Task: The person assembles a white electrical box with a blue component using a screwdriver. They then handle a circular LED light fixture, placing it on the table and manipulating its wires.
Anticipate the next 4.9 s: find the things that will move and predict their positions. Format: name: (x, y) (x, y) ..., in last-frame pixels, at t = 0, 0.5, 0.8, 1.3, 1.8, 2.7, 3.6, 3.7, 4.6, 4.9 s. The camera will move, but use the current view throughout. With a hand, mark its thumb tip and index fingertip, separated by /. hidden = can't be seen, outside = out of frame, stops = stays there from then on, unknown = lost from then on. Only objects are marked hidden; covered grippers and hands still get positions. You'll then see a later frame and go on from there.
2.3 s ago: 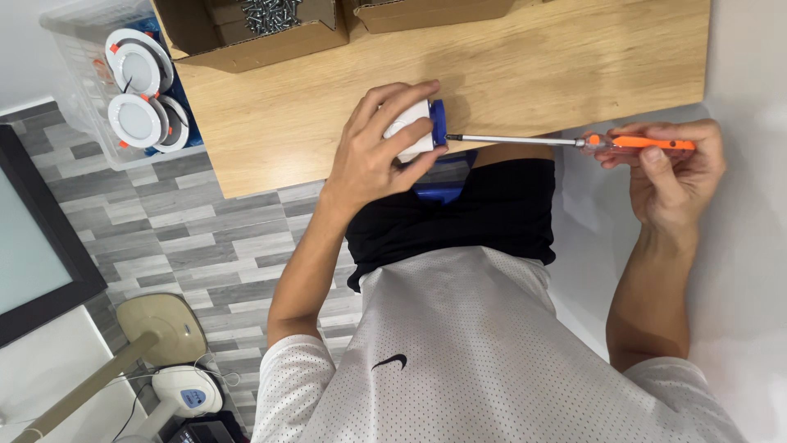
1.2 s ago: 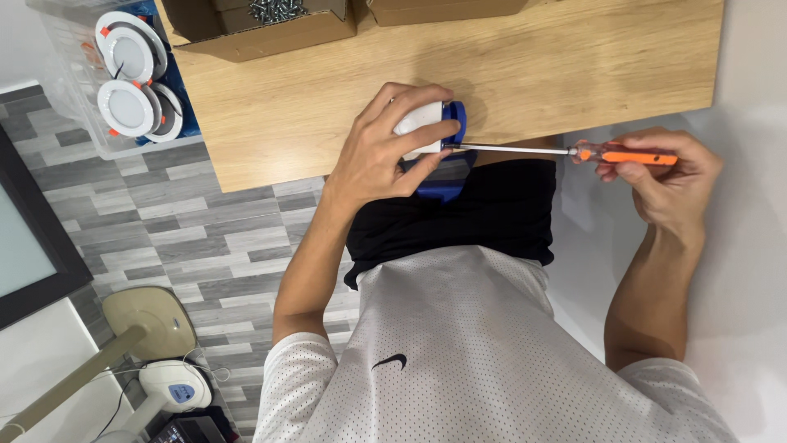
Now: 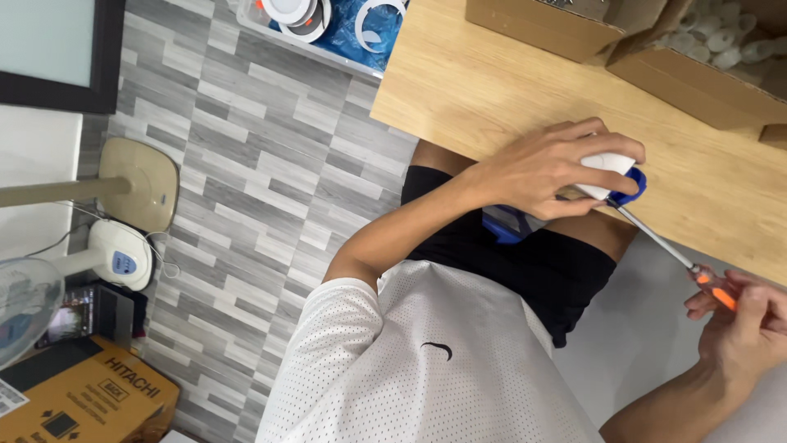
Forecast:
orange-handled screwdriver: (692, 268) (703, 265) (702, 267) (700, 268) (696, 268) (693, 277) (686, 276) (689, 277) (705, 271) (712, 269)
white electrical box: (603, 174) (603, 173) (602, 174) (601, 173) (599, 175) (604, 181) (593, 172) (595, 172) (620, 166) (620, 166)
blue socket with hinged lid: (630, 187) (628, 187) (628, 188) (628, 187) (627, 189) (637, 194) (632, 187) (633, 185) (649, 182) (649, 182)
small silver screw: hidden hidden hidden hidden hidden hidden (606, 200) (609, 200) (644, 1) hidden
left hand: (601, 198)/(630, 190) (602, 198)/(628, 189) (601, 200)/(628, 190) (599, 200)/(628, 193) (598, 201)/(624, 193) (604, 201)/(638, 197) (606, 198)/(634, 193) (612, 199)/(635, 190) (645, 6)/(630, 10) (641, 86)/(631, 70)
right hand: (755, 286)/(733, 281) (757, 299)/(749, 280) (740, 293)/(761, 286) (737, 296)/(750, 287) (732, 295)/(744, 289) (762, 301)/(743, 284) (735, 315)/(735, 300) (737, 317)/(739, 303) (743, 314)/(752, 303) (738, 316)/(756, 302)

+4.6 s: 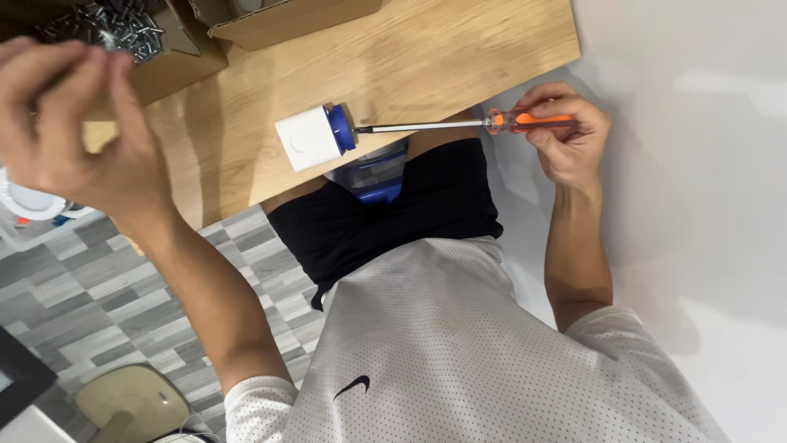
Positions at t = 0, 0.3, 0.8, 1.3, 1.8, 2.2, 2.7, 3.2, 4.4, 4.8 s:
orange-handled screwdriver: (484, 122) (488, 116) (521, 73) (519, 47) (515, 54) (513, 105) (487, 116) (477, 113) (465, 124) (460, 130)
white electrical box: (306, 138) (306, 138) (327, 134) (338, 108) (321, 124) (323, 138) (314, 144) stops
blue socket with hinged lid: (341, 128) (341, 128) (343, 124) (352, 103) (334, 121) (333, 134) (333, 131) (336, 123) stops
left hand: (117, 41)/(108, 58) (186, 107)/(177, 94) (365, 153)/(319, 98) (367, 124)/(332, 91) (347, 137)/(320, 113) (344, 155)/(325, 133) (337, 152)/(336, 133) (340, 145)/(341, 128) stops
right hand: (534, 132)/(536, 115) (533, 136)/(537, 111) (576, 89)/(562, 72) (571, 47)/(569, 37) (560, 45)/(565, 37) (562, 95)/(566, 82) (541, 105)/(539, 95) (530, 97)/(529, 90) (505, 137)/(512, 110) (505, 110)/(496, 102)

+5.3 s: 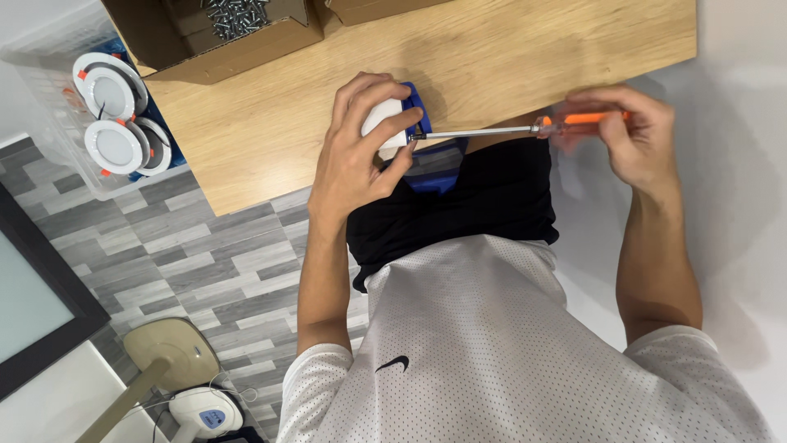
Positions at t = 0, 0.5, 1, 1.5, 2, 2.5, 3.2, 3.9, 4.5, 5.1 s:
orange-handled screwdriver: (531, 129) (529, 120) (523, 112) (524, 114) (510, 120) (518, 123) (519, 115) (537, 110) (533, 73) (494, 56)
white electrical box: (385, 128) (382, 124) (384, 118) (386, 135) (384, 144) (388, 137) (377, 134) (377, 135) (367, 132) (368, 113)
blue socket with hinged lid: (416, 112) (413, 110) (414, 109) (414, 126) (410, 136) (414, 129) (406, 128) (401, 127) (400, 125) (400, 116)
small silver screw: hidden hidden (410, 131) (407, 144) (404, 150) (408, 143) (401, 140) (403, 132) (193, 1) hidden
left hand: (413, 133)/(419, 118) (412, 132)/(415, 115) (410, 133)/(414, 115) (405, 149)/(408, 133) (400, 153)/(404, 138) (404, 146)/(406, 133) (396, 142)/(398, 133) (406, 135)/(402, 132) (193, 0)/(186, 27) (414, 139)/(405, 82)
right hand: (592, 121)/(575, 102) (587, 120)/(578, 97) (575, 122)/(582, 97) (569, 127)/(582, 104) (552, 127)/(556, 114) (581, 114)/(560, 114) (583, 106)/(566, 99) (588, 127)/(599, 117) (578, 86)/(591, 78) (532, 65)/(540, 47)

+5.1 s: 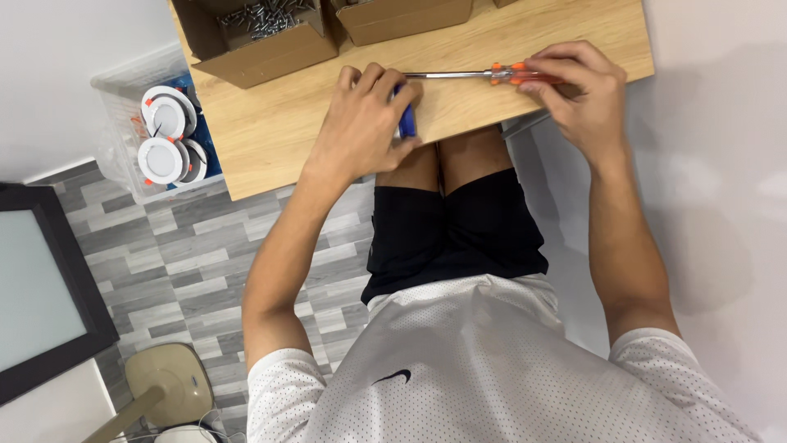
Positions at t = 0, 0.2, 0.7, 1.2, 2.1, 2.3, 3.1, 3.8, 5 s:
orange-handled screwdriver: (489, 74) (485, 71) (481, 74) (481, 74) (481, 74) (481, 74) (481, 74) (504, 114) (480, 224)
white electrical box: (380, 118) (390, 117) (417, 113) (415, 106) (404, 109) stops
blue socket with hinged lid: (407, 119) (406, 110) (398, 107) (385, 103) (407, 142) (340, 140) (356, 175) (400, 202) (426, 198)
thin black gasket: hidden hidden hidden hidden (436, 163) (437, 113) hidden hidden hidden
left hand: (419, 142)/(412, 90) (429, 137)/(420, 78) (429, 131)/(417, 88) (419, 134)/(400, 87) (422, 177)/(404, 123) (355, 173)/(328, 126) (331, 195)/(346, 155) (362, 177)/(413, 184) (408, 172)/(438, 185)
right hand: (521, 78)/(527, 62) (516, 77)/(523, 59) (443, 130)/(454, 80) (413, 137)/(422, 81) (433, 121)/(430, 119) (451, 109)/(448, 107) outside (514, 118)/(500, 107) (490, 234)/(470, 219)

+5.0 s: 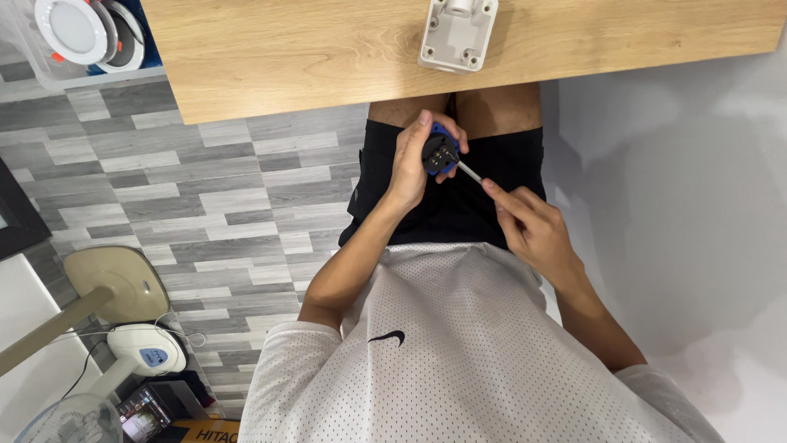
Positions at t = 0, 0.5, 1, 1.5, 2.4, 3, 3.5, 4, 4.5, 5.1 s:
orange-handled screwdriver: (494, 191) (477, 220) (485, 194) (472, 229) (482, 208) (478, 216) (476, 209) (478, 208) (476, 210) (469, 215)
blue socket with hinged lid: (440, 151) (432, 157) (432, 153) (426, 160) (434, 158) (432, 152) (429, 152) (423, 154) (427, 157) (426, 167)
left hand: (424, 114)/(457, 136) (424, 117)/(455, 145) (423, 118)/(453, 141) (419, 121)/(451, 148) (422, 120)/(455, 144) (418, 118)/(450, 140) (413, 113)/(449, 136) (410, 117)/(446, 140) (414, 120)/(450, 143) (408, 127)/(447, 148)
right hand: (503, 203)/(485, 183) (484, 223)/(466, 197) (490, 202)/(473, 181) (478, 226)/(456, 199) (482, 213)/(467, 193) (475, 213)/(460, 189) (474, 210)/(458, 184) (476, 218)/(463, 190) (471, 217)/(457, 194) (466, 220)/(451, 197)

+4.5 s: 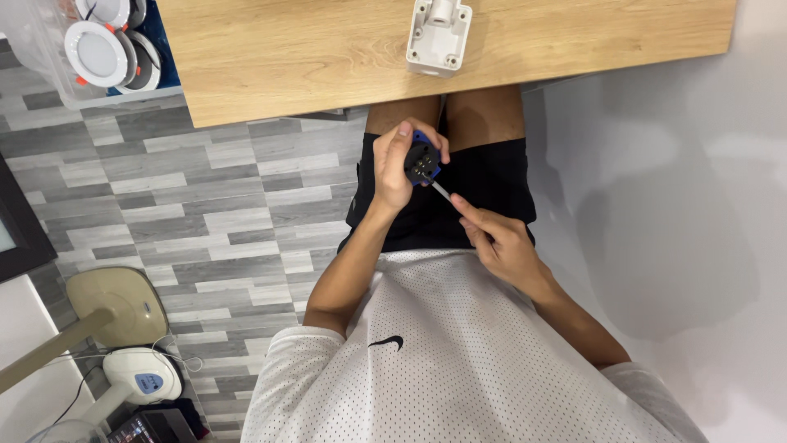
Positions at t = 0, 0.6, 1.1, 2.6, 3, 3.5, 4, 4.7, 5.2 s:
orange-handled screwdriver: (470, 214) (463, 220) (456, 233) outside (572, 7) stops
blue socket with hinged lid: (421, 160) (419, 169) (409, 180) (440, 126) (466, 107) (459, 130) (420, 148) (427, 168) (443, 173)
left hand: (407, 125)/(442, 147) (401, 131)/(439, 152) (388, 148)/(427, 163) (450, 166)/(435, 97) (491, 148)/(464, 56) (474, 168)/(463, 89) (393, 152)/(444, 120) (407, 202)/(447, 146) (454, 208)/(448, 122)
right hand: (465, 221)/(451, 198) (460, 225)/(446, 202) (452, 233)/(435, 209) outside (468, 144)/(485, 71) (500, 133)/(494, 103) (503, 120)/(482, 128) (493, 171)/(484, 158) (477, 182)/(479, 161)

